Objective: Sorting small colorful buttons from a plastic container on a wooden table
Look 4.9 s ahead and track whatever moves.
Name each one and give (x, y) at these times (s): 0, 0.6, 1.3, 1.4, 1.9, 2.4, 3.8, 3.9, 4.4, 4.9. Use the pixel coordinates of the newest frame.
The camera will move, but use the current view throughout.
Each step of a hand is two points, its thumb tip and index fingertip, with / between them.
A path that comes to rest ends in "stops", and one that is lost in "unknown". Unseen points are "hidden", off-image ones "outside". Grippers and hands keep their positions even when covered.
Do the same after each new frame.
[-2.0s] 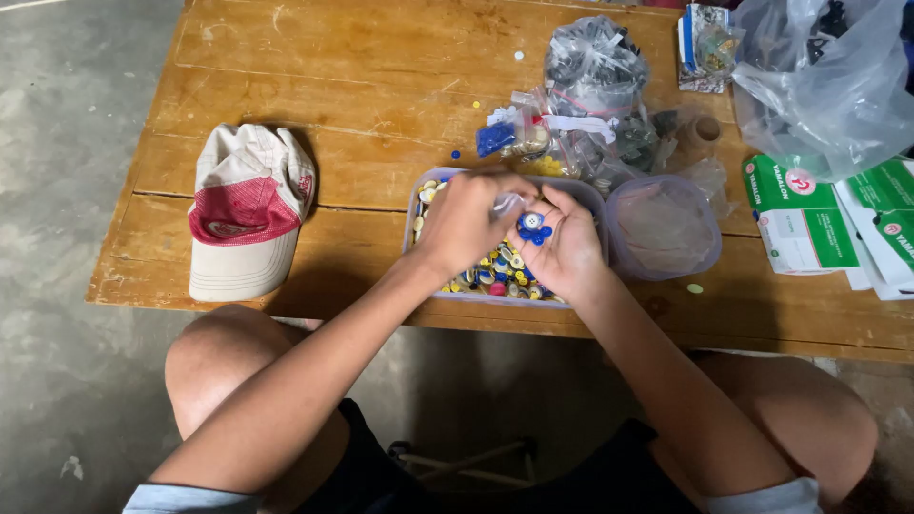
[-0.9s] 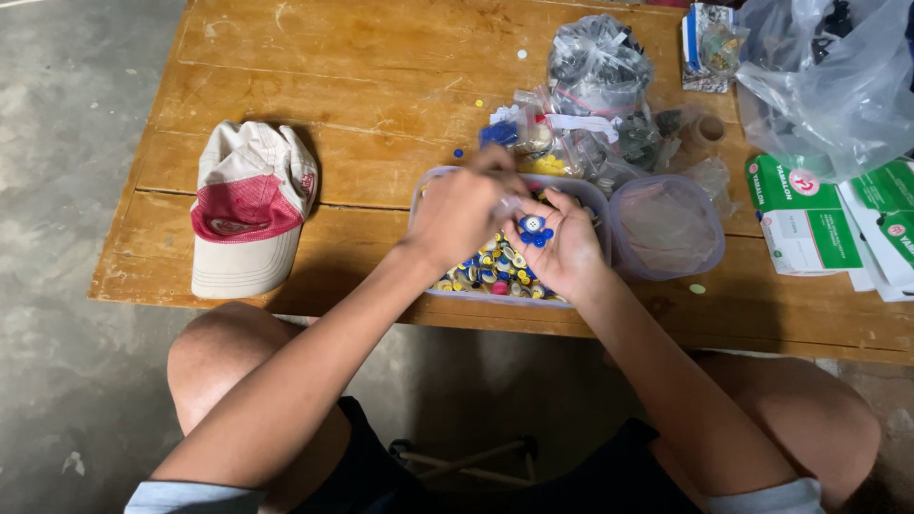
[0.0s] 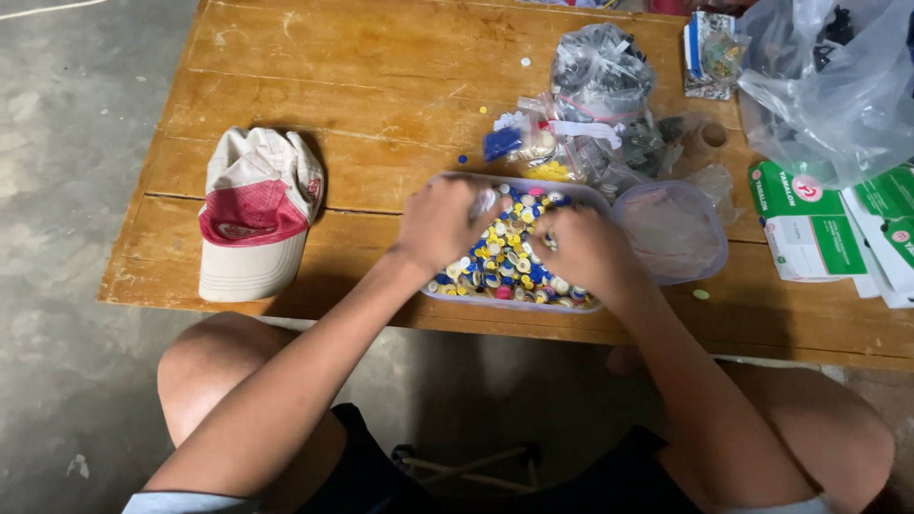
small clear plastic bag: (483, 203) (494, 248) (494, 197) (495, 198) (493, 188) (496, 193) (499, 195) (491, 184) (484, 229) (481, 233)
left hand: (497, 207)/(491, 212) (494, 266)/(496, 249) (519, 211)/(530, 198) (518, 207)/(531, 193) (524, 203)/(528, 191) (527, 203)/(530, 190) (523, 194)/(534, 190) (514, 185)/(522, 175) (495, 255)/(474, 238) (477, 253)/(472, 237)
right hand: (530, 244)/(529, 243) (535, 269)/(538, 269) (536, 202)/(524, 200) (540, 200)/(526, 200) (538, 201)/(525, 203) (540, 191)/(525, 214) (540, 191)/(527, 199) (540, 189)/(522, 188) (533, 222)/(511, 235) (502, 259)/(494, 247)

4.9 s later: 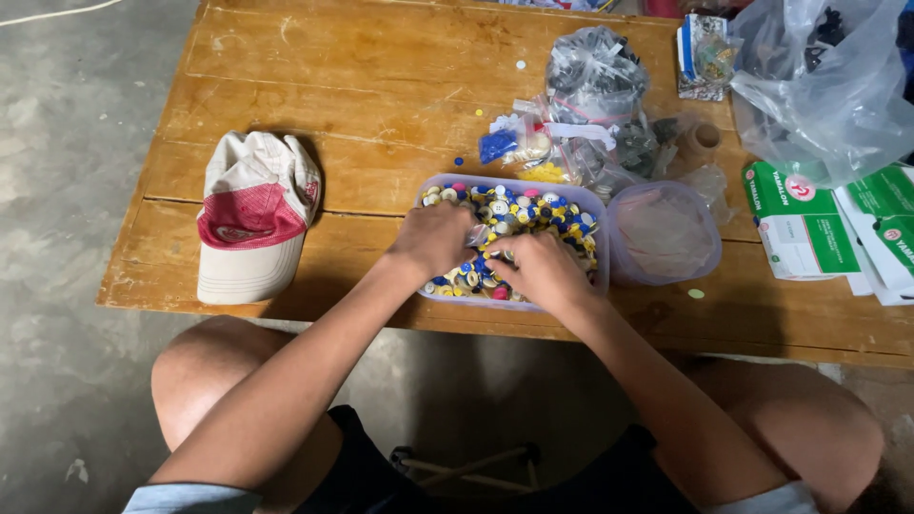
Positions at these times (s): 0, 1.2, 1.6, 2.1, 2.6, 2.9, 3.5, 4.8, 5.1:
small clear plastic bag: (477, 236) (476, 238) (473, 211) (463, 197) (458, 190) (452, 185) (458, 182) (489, 193) (490, 196)
handful of blue buttons: hidden hidden (530, 244) (541, 237) (549, 230) (552, 227) (558, 221) (581, 200) (570, 198)
small blue button: hidden hidden (492, 230) (495, 221) (498, 216) (503, 206) (512, 199) hidden hidden
left hand: (472, 255)/(468, 239) (474, 252)/(467, 244) (486, 230)/(483, 227) (496, 222)/(498, 209) (491, 206)/(495, 198) (503, 202)/(498, 196) (514, 190)/(501, 196) (525, 196)/(512, 223) (527, 196)/(515, 224)
right hand: (497, 261)/(490, 249) (493, 260)/(487, 255) (497, 240)/(490, 233) (499, 231)/(495, 226) (503, 216)/(500, 208) (511, 211)/(509, 202) (520, 201)/(515, 185) (584, 180)/(585, 194) (569, 184)/(564, 184)

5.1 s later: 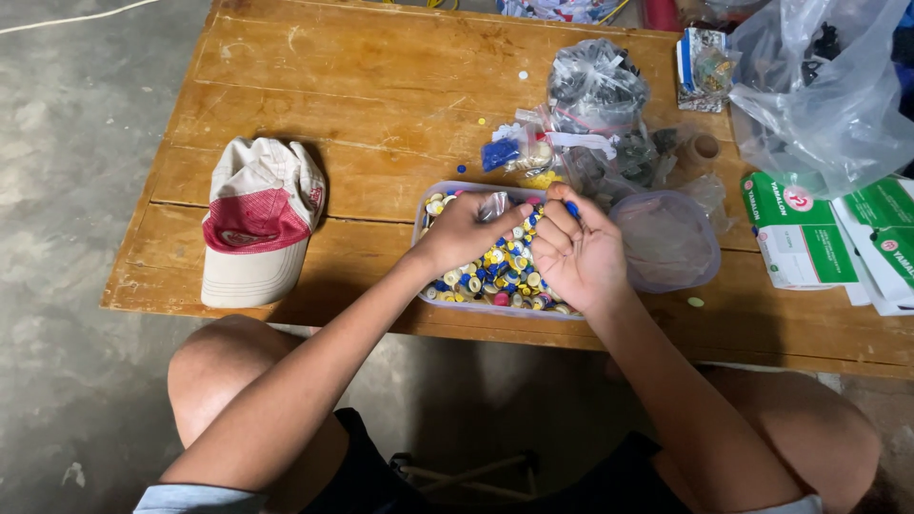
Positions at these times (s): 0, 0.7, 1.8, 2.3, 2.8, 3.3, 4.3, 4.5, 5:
small clear plastic bag: (493, 206) (479, 187) (481, 180) (478, 195) (473, 180) (466, 206) (474, 228) (484, 240) (472, 266)
handful of blue buttons: (571, 208) hidden (604, 231) hidden hidden hidden hidden hidden hidden
left hand: (529, 206)/(516, 233) (511, 177)/(509, 216) (507, 187)/(501, 212) (503, 192)/(503, 226) (495, 164)/(507, 203) (481, 194)/(498, 234) (496, 230)/(487, 231) (505, 259)/(497, 247) (484, 283)/(488, 262)
right hand: (570, 195)/(566, 194) (555, 198)/(533, 169) (619, 177)/(608, 203) (598, 172)/(613, 203) (519, 267)/(499, 247) (541, 271)/(527, 267) (528, 252)/(529, 245) (525, 271)/(522, 265) (522, 295)/(508, 280)

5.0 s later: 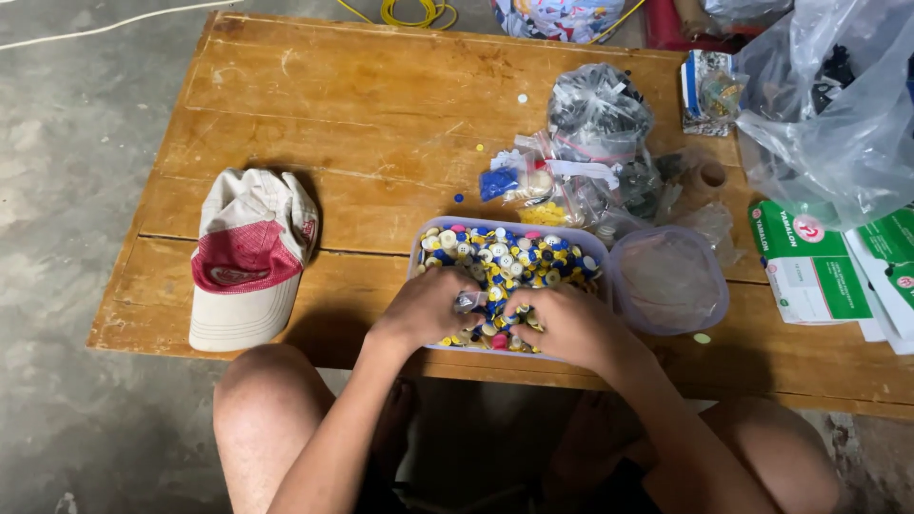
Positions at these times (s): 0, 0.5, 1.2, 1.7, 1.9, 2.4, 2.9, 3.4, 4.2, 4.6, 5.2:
small clear plastic bag: (468, 301) (468, 298) (462, 267) (466, 269) (474, 278) (479, 290) (479, 285) (478, 284) (464, 272) (481, 306) (473, 275)
handful of blue buttons: hidden hidden hidden (521, 303) (517, 306) (518, 307) (519, 311) (520, 312) (559, 287) (542, 310) (557, 282)
left hand: (481, 319)/(484, 296) (475, 313)/(485, 295) (488, 272)/(497, 273) (503, 275)/(509, 261) (504, 288)/(514, 278) (508, 294)/(525, 285) (507, 299)/(515, 290) (506, 296)/(516, 290) (485, 296)/(482, 276) (495, 330)/(497, 304) (495, 278)/(507, 271)
right hand: (520, 329)/(505, 313) (521, 326)/(507, 309) (516, 282)/(507, 282) (508, 260)/(502, 275) (507, 270)/(500, 284) (509, 265)/(507, 287) (499, 277)/(504, 293) (496, 268)/(507, 296) (537, 261)/(512, 255) (528, 315)/(521, 303) (519, 274)/(515, 267)

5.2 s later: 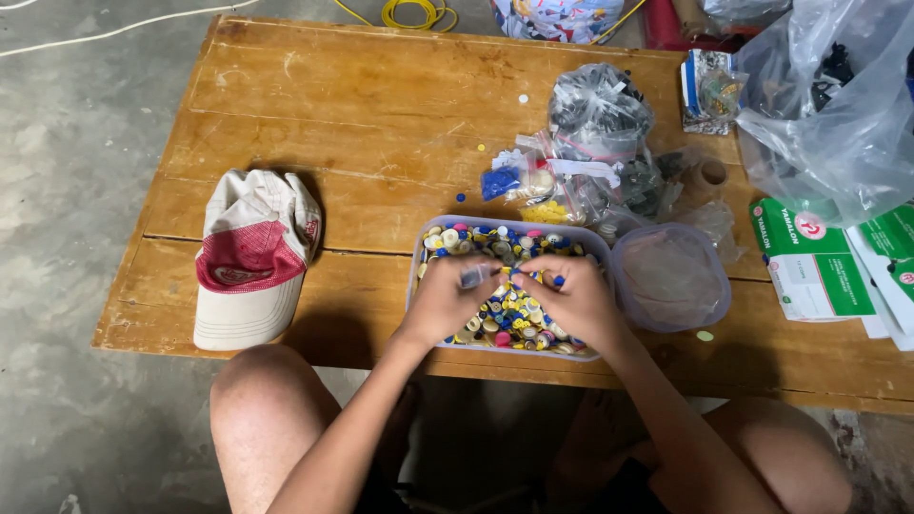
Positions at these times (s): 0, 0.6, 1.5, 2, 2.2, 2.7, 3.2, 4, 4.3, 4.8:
small clear plastic bag: (474, 276) (461, 271) (465, 270) (475, 279) (481, 282) (479, 275) (488, 285) (492, 288) (486, 280) (470, 268)
left hand: (496, 278)/(508, 272) (495, 267)/(506, 253) (498, 273)/(507, 262) (486, 280)/(499, 270) (485, 289)/(496, 272) (485, 279)/(498, 272) (486, 288)/(504, 278) (488, 291)/(508, 283) (493, 284)/(505, 279) (500, 277)/(500, 266)
right hand: (520, 274)/(516, 268) (514, 271)/(510, 264) (516, 269)/(508, 260) (560, 244)/(558, 260) (562, 243)/(558, 247) (553, 228)/(549, 270) (543, 242)/(527, 264) (552, 236)/(541, 259) (546, 251)/(522, 264) (539, 262)/(528, 265)

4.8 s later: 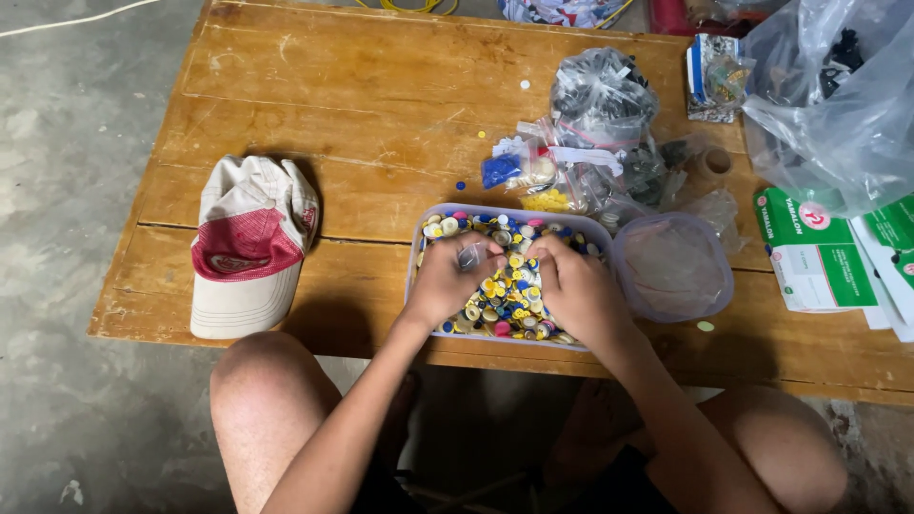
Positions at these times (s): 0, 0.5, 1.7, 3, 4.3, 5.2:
left hand: (500, 265)/(500, 255) (501, 256)/(504, 247) (519, 257)/(525, 242) (495, 245)/(498, 245) (490, 262)/(492, 253) (485, 259)/(492, 254)
right hand: (539, 251)/(528, 253) (529, 289)/(524, 280) (537, 231)/(541, 260) (578, 209)/(597, 249) (512, 233)/(510, 230) (519, 237)/(517, 235)

